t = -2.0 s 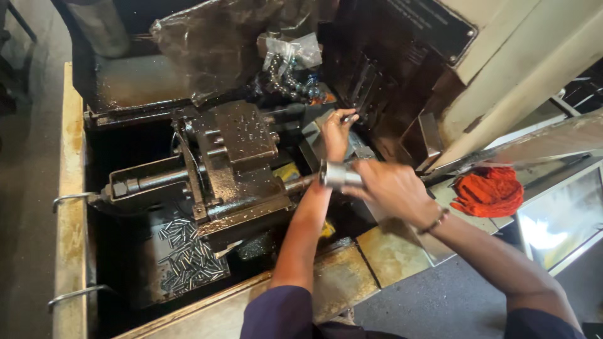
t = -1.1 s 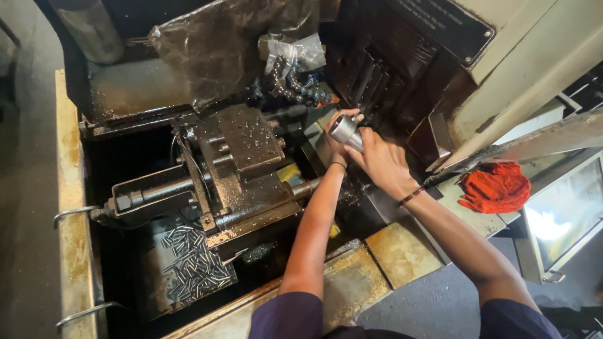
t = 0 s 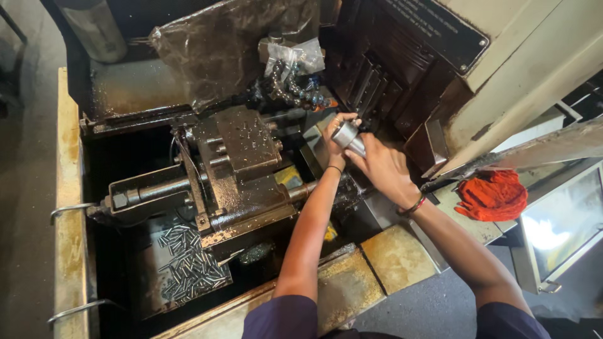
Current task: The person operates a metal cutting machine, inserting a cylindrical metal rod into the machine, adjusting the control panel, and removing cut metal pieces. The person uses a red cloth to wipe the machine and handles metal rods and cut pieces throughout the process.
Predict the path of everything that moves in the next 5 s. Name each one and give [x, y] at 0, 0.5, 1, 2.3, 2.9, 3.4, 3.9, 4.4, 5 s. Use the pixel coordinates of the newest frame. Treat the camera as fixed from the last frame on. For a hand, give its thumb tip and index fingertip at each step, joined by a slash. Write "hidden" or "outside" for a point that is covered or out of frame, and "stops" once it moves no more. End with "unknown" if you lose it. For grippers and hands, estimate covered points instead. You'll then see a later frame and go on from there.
thick steel cylindrical tool with a wide head: [366, 152] [368, 146] [374, 179] [361, 144] [362, 140] [361, 144] [364, 139] [365, 155] [472, 224]
left hand: [343, 113]/[355, 108] [340, 109]/[350, 108] [352, 109]/[349, 107] [363, 115]/[359, 113] [330, 111]/[346, 107] [332, 109]/[352, 106] [335, 104]/[348, 103] [354, 109]/[355, 105] [324, 124]/[330, 134]
right hand: [349, 155]/[364, 141] [351, 147]/[366, 133] [355, 179]/[368, 159] [347, 148]/[361, 126] [348, 145]/[363, 130] [350, 151]/[362, 131] [351, 146]/[364, 130] [350, 159]/[368, 149] [450, 228]/[463, 211]

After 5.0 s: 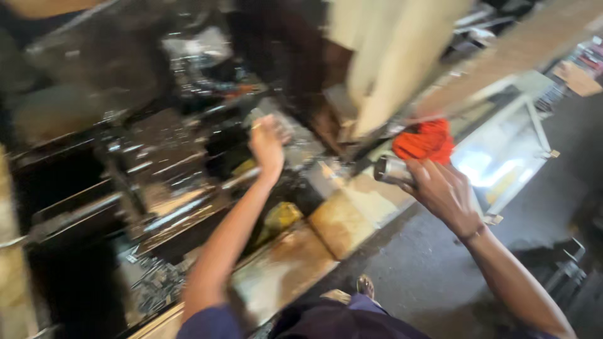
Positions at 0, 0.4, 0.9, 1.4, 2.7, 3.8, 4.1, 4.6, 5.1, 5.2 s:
thick steel cylindrical tool with a wide head: [415, 177] [482, 114] [485, 106] [487, 98] [504, 94] stops
plastic-wrapped brown cover panel: [504, 61] [504, 61] [461, 46] [411, 81] [368, 148] stops
left hand: [265, 110]/[274, 119] [427, 173]/[417, 164] [477, 108]/[474, 101] [442, 50]/[445, 34] [391, 142]/[381, 135] [390, 141]/[381, 134] [389, 134]/[380, 129] [391, 127]/[381, 122] stops
right hand: [402, 185]/[410, 166] [454, 123]/[454, 107] [443, 105]/[439, 88] [429, 101]/[426, 92] [281, 92]/[263, 78] [277, 89]/[257, 76] [279, 79]/[261, 67] [271, 54]/[253, 40] [278, 88]/[257, 77] [279, 89]/[258, 78]

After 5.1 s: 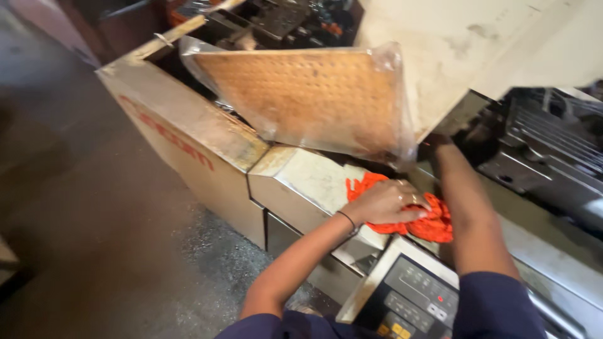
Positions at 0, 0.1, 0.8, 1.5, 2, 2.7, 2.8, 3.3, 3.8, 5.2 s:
red cloth: [403, 209] [403, 209] [403, 209] [403, 209] [403, 209] [403, 209] [403, 209] [400, 206] [384, 194] [378, 198]
left hand: [423, 218]/[425, 210] [422, 216]/[424, 209] [404, 196]/[403, 190] [395, 183]/[396, 177] [383, 169]/[385, 161] [386, 164]/[382, 158] [386, 165]/[382, 157] [382, 161]/[378, 155] [342, 136]/[340, 130] [384, 175]/[390, 163]
right hand: [402, 105]/[399, 83] [401, 105]/[398, 83] [473, 240]/[469, 216] [541, 300]/[546, 286] [518, 284]/[530, 273] [502, 279]/[526, 267] [505, 281]/[526, 267] [507, 281]/[526, 267] [511, 284]/[526, 271] [530, 312]/[541, 314]

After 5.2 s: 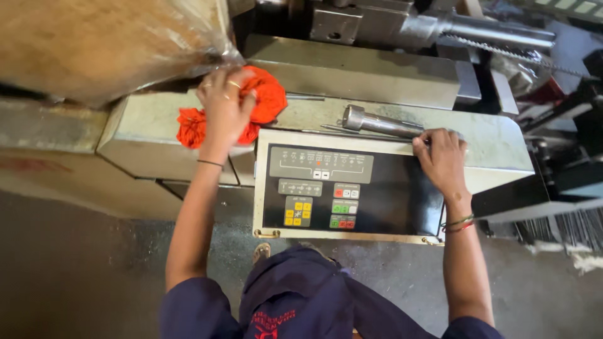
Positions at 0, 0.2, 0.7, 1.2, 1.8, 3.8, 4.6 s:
thick steel cylindrical tool with a wide head: [383, 123] [383, 123] [383, 123] [383, 123] [376, 100] [397, 102] [331, 118]
plastic-wrapped brown cover panel: [104, 45] [104, 45] [104, 45] [104, 45] [104, 45] [346, 35] [245, 52]
long thin steel rod: [367, 133] [367, 133] [371, 134] [383, 100] [143, 116] hidden outside
left hand: [250, 88]/[249, 74] [312, 119]/[314, 109] [326, 126]/[329, 119] [333, 118]/[339, 108] [164, 96]/[165, 85] outside/[226, 2] [52, 23]/[52, 22]
right hand: [413, 141]/[422, 139] [405, 144]/[424, 139] [420, 122]/[433, 130] [396, 50]/[416, 41] [367, 108]/[373, 87] [380, 111]/[395, 100] [305, 104]/[314, 112]

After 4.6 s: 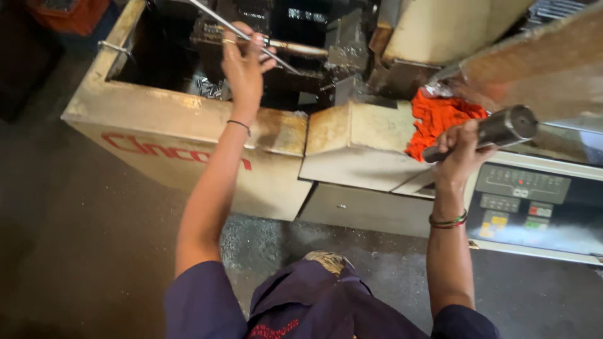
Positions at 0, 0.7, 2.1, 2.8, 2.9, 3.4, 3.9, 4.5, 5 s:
thick steel cylindrical tool with a wide head: [482, 135] [453, 143] [480, 170] [449, 170] [448, 168] [444, 163] stops
long thin steel rod: [240, 34] [305, 8] [349, 18] [328, 35] [327, 32] [326, 27] [323, 28] stops
left hand: [258, 34]/[251, 32] [328, 9]/[326, 8] [367, 13]/[369, 14] [359, 32]/[361, 27] [357, 31]/[359, 25] [359, 25]/[360, 24] stops
right hand: [468, 121]/[471, 128] [438, 128]/[433, 142] [467, 148]/[466, 159] [437, 150]/[432, 158] [433, 148]/[431, 156] [429, 143]/[426, 152] [426, 142]/[424, 150] stops

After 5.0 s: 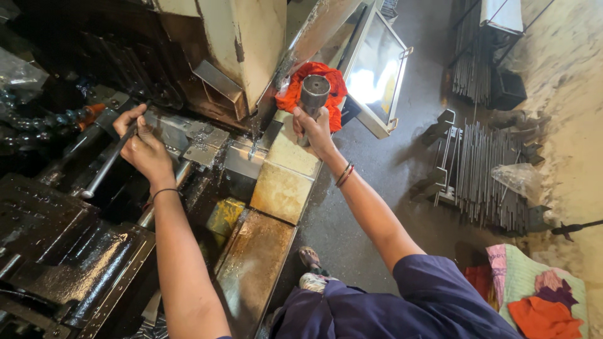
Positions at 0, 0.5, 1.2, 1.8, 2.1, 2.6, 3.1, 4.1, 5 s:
long thin steel rod: [117, 153] [120, 149] [124, 149] [122, 149] [122, 150] [120, 150] [123, 149] [131, 145] [131, 144]

